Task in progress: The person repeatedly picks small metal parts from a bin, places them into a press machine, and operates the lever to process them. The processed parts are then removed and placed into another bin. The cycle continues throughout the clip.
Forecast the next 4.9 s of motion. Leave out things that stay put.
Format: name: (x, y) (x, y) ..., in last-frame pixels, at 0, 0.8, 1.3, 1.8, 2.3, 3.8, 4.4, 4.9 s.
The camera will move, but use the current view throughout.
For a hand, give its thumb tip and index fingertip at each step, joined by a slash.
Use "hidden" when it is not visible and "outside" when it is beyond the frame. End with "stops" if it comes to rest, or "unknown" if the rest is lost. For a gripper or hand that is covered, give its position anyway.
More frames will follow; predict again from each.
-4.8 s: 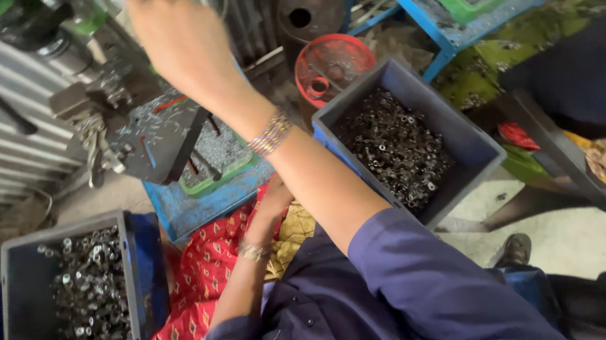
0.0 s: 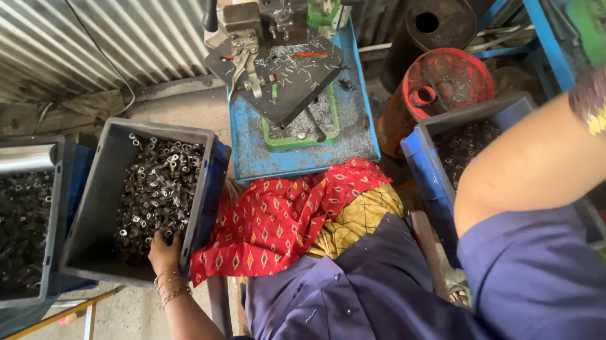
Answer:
left hand: (181, 225)/(166, 223) (182, 226)/(141, 226) (185, 228)/(145, 229) (189, 229)/(151, 229) (190, 229)/(151, 229) (188, 228)/(149, 228) (188, 227)/(150, 227) (192, 222)/(154, 222)

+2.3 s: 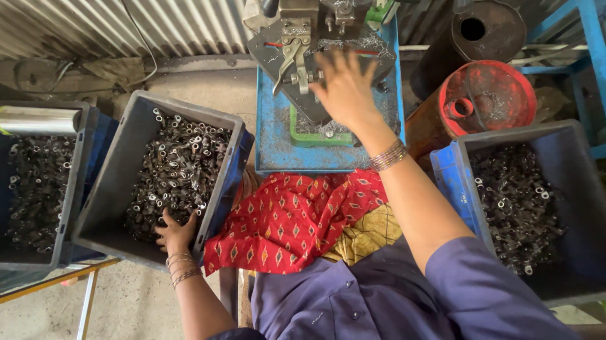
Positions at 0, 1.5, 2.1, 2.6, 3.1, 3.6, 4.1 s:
left hand: (199, 209)/(161, 203) (198, 207)/(159, 202) (198, 206)/(160, 201) (203, 202)/(165, 197) (205, 200)/(169, 201) (206, 199)/(177, 197) (186, 200)/(161, 201)
right hand: (313, 85)/(322, 61) (299, 116)/(301, 86) (318, 82)/(322, 59) (383, 45)/(400, 30) (361, 176)/(362, 165) (334, 191)/(331, 183) (338, 181)/(336, 175)

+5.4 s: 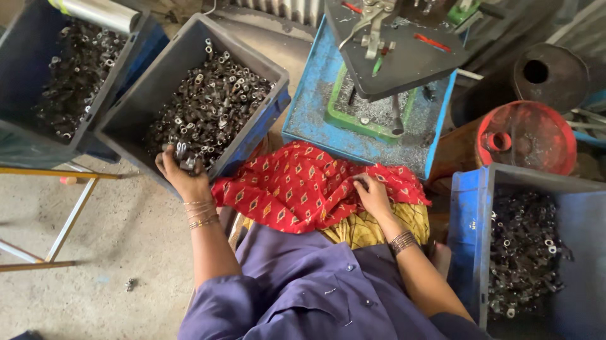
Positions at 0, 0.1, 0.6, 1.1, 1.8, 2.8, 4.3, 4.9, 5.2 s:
handful of small metal parts: (187, 159) (193, 155) (335, 159) (355, 154) (364, 154) (408, 37) stops
left hand: (169, 146)/(164, 152) (182, 143)/(173, 145) (335, 157)/(325, 149) (345, 142)/(339, 128) (360, 162)/(349, 123) (287, 159)/(284, 146) (246, 121)/(222, 99) (231, 118)/(212, 101) (213, 109)/(195, 99)
right hand: (352, 179)/(353, 173) (350, 178)/(352, 172) (355, 146)/(336, 136) (374, 141)/(356, 132) (382, 143)/(360, 129) (492, 10)/outside (348, 185)/(347, 180) (349, 182)/(349, 178) (346, 179)/(346, 175)

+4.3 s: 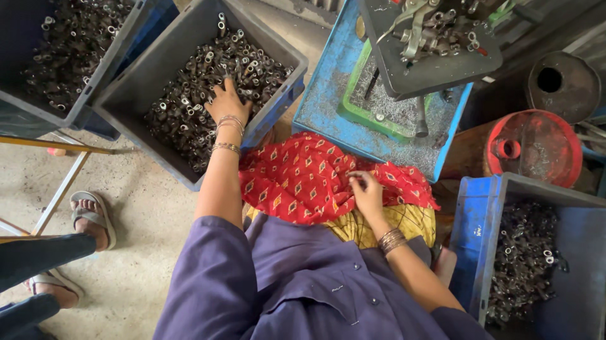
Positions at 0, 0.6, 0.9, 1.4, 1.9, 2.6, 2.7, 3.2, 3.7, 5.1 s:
handful of small metal parts: hidden hidden (209, 91) (235, 99) (367, 170) (390, 164) (420, 144) (441, 31) (433, 30) (441, 34)
left hand: (251, 104)/(227, 78) (236, 99)/(218, 80) (219, 88)/(200, 76) (247, 97)/(237, 87) (375, 177)/(373, 157) (350, 164)/(345, 142) (339, 157)/(332, 136) (335, 164)/(332, 145) (335, 169)/(332, 151) (238, 105)/(228, 101)
right hand: (351, 178)/(350, 173) (352, 176)/(352, 172) (350, 173)/(350, 169) (353, 164)/(351, 159) (375, 159)/(362, 155) (417, 151)/(400, 149) (451, 132)/(430, 128) (496, 23)/outside (404, 47)/(448, 17) (432, 57)/(454, 39)

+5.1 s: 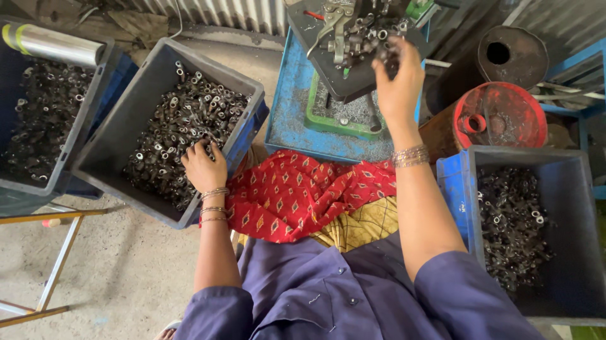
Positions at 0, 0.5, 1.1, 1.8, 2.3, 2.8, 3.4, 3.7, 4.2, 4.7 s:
handful of small metal parts: (379, 40) (377, 39) (377, 41) (377, 38) (367, 39) (366, 44) (372, 45) stops
left hand: (212, 143)/(203, 141) (213, 143)/(205, 143) (213, 143)/(207, 143) (214, 143)/(209, 144) (214, 143)/(210, 146) (214, 143)/(209, 144) (214, 144)/(209, 145) (215, 144)/(210, 147) stops
right hand: (376, 61)/(390, 42) (406, 23)/(421, 12) (394, 47)/(403, 43) (413, 15)/(401, 17) (433, 12)/(385, 14) (385, 45)/(385, 33) (358, 71)/(374, 73) (361, 69)/(372, 71) (416, 7)/(415, 12) (414, 11)/(407, 15)

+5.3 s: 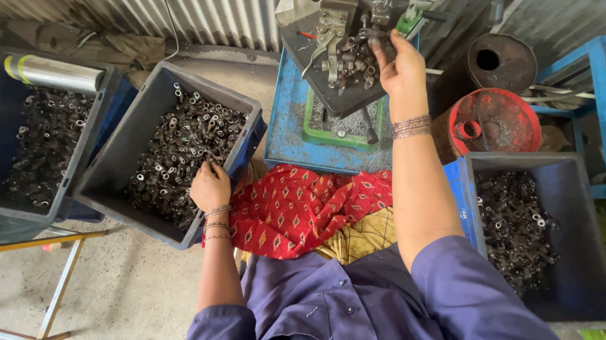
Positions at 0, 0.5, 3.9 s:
handful of small metal parts: (360, 57) (355, 60) (352, 79)
left hand: (214, 162)/(210, 165) (214, 162)/(209, 165) outside
right hand: (393, 25)/(389, 25) (384, 24)/(378, 23) outside

